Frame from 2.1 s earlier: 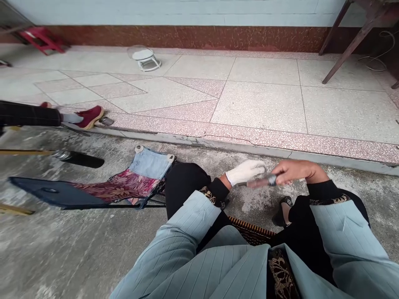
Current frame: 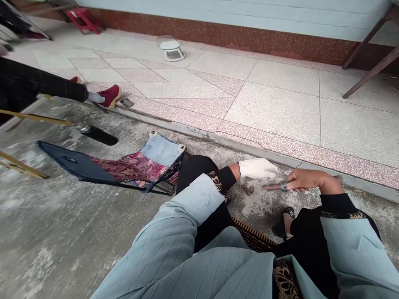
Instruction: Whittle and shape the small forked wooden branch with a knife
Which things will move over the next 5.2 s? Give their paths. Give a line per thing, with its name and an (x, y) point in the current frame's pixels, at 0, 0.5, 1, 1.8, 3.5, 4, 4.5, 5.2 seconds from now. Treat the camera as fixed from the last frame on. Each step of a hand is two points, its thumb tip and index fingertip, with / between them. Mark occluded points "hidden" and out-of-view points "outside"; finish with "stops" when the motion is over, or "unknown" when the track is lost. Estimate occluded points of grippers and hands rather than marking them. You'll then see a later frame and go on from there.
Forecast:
wooden stick wound with gray cord: (284, 186) (295, 150) (286, 186) (299, 155) (287, 186) (292, 162) (281, 177) (287, 163)
curved rusty hook blade: (247, 189) (253, 192) (260, 183) (272, 188) (252, 199) (258, 197) (248, 203) (268, 198)
left hand: (276, 174)/(275, 176) (281, 181)/(276, 185) (276, 164)/(275, 167) (282, 176)/(276, 181) (277, 178)/(275, 182) (279, 179)/(274, 183) (276, 188)/(274, 188) (281, 184)/(275, 187)
right hand: (285, 186)/(291, 189) (292, 152)/(296, 161) (293, 189)/(295, 192) (297, 162)/(295, 170) (288, 189)/(297, 192) (290, 166)/(296, 172) (280, 179)/(287, 182) (286, 164)/(292, 171)

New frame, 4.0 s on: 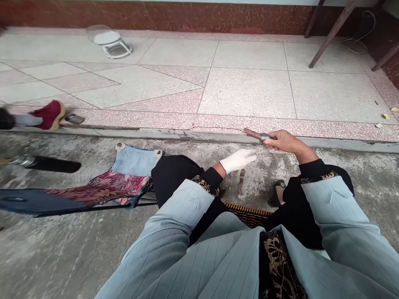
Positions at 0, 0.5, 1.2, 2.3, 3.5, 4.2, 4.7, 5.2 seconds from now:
wooden stick wound with gray cord: (264, 138) (261, 155) (262, 140) (266, 139) (267, 165) (263, 138) (269, 143) (267, 139)
curved rusty hook blade: (241, 179) (233, 187) (250, 177) (253, 166) (244, 174) (247, 171) (250, 165) (247, 170)
left hand: (257, 157)/(253, 162) (256, 166)/(255, 167) (259, 161)/(255, 166) (258, 153)/(256, 160) (256, 160)/(252, 165) (258, 158)/(256, 164) (258, 157)/(256, 163) (257, 151)/(257, 158)
right hand: (263, 142)/(271, 146) (259, 157)/(267, 158) (261, 142)/(269, 147) (268, 142)/(270, 150) (265, 165)/(274, 166) (261, 141)/(269, 146) (272, 142)/(271, 150) (272, 140)/(270, 148)

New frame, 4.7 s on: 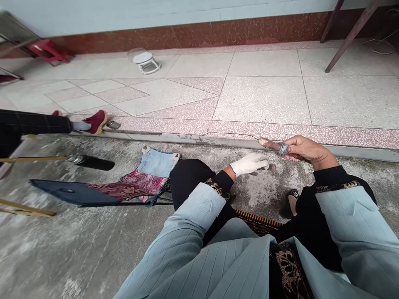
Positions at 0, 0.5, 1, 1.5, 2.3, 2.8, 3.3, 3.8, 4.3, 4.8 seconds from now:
wooden stick wound with gray cord: (282, 149) (280, 145) (274, 172) (277, 144) (278, 178) (276, 157) (276, 143) (274, 159) (276, 137) (273, 151)
curved rusty hook blade: (262, 171) (258, 176) (252, 182) (252, 180) (251, 178) (251, 188) (254, 183) (256, 178) hidden hidden
left hand: (270, 163)/(267, 169) (269, 157)/(269, 163) (264, 162)/(263, 165) (272, 172)/(268, 176) (266, 163)/(266, 167) (268, 167)/(269, 163) unknown
right hand: (285, 149)/(284, 157) (285, 146)/(283, 154) (274, 174)/(281, 176) (274, 150)/(283, 154) (281, 175)/(289, 178) (275, 160)/(283, 164) (274, 145)/(282, 150) (275, 165)/(283, 165) (275, 141)/(280, 147) (274, 157)/(278, 163)

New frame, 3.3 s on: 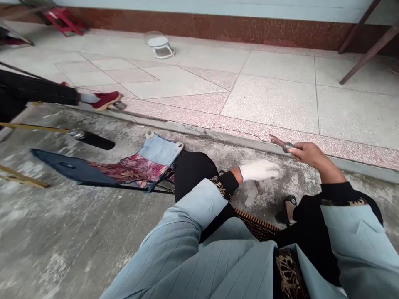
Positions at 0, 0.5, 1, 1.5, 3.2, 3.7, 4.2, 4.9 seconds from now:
wooden stick wound with gray cord: (287, 147) (282, 163) (289, 141) (286, 154) (288, 142) (289, 145) (289, 147) (288, 142)
curved rusty hook blade: (260, 183) (263, 178) hidden hidden hidden (250, 182) (260, 188) (257, 189)
right hand: (286, 148)/(292, 154) (283, 168)/(291, 170) (288, 145)/(291, 151) (287, 160)/(288, 167) (289, 142)/(290, 151) unknown

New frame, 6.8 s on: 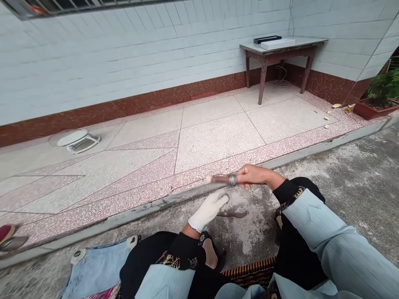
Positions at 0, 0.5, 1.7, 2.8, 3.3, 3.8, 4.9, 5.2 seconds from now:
wooden stick wound with gray cord: (232, 179) (243, 207) (234, 162) (238, 179) (234, 178) hidden (235, 192) (239, 183)
curved rusty hook blade: (233, 214) (235, 212) (239, 218) (236, 219) (230, 223) (229, 223) (227, 233) (231, 227)
left hand: (230, 197)/(229, 204) (228, 200)/(227, 206) (237, 204)/(237, 213) (234, 201)/(233, 204) (234, 199)/(236, 206) (232, 205)/(232, 211) (235, 199)/(238, 203) (242, 209)/(241, 213)
right hand: (234, 186)/(240, 190) (241, 209)/(252, 203) (233, 163)/(238, 171) (238, 186)/(247, 185) (234, 184)/(240, 186) unknown

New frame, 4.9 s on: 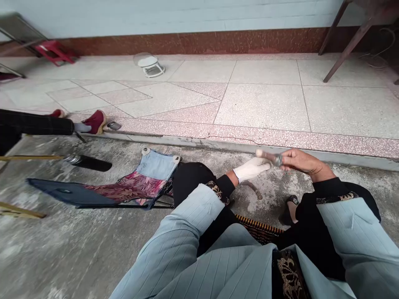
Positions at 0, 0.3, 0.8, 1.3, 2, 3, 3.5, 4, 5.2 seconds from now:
wooden stick wound with gray cord: (277, 159) (277, 154) (276, 180) (282, 156) (282, 148) (277, 163) (286, 144) (284, 178) (278, 160)
left hand: (271, 166)/(270, 170) (273, 177)/(269, 180) (269, 167)/(268, 170) (270, 171)/(268, 174) (274, 173)/(271, 178) (272, 176)/(268, 178) (271, 169)/(271, 174) (271, 167)/(269, 170) (271, 164)/(270, 168)
right hand: (280, 159)/(281, 166) (274, 155)/(282, 160) (280, 178)/(282, 182) (278, 159)/(287, 164) (277, 150)/(285, 157) (272, 166)/(284, 169) (292, 141)/(291, 153) (288, 174)/(286, 177) (285, 157)/(281, 167)

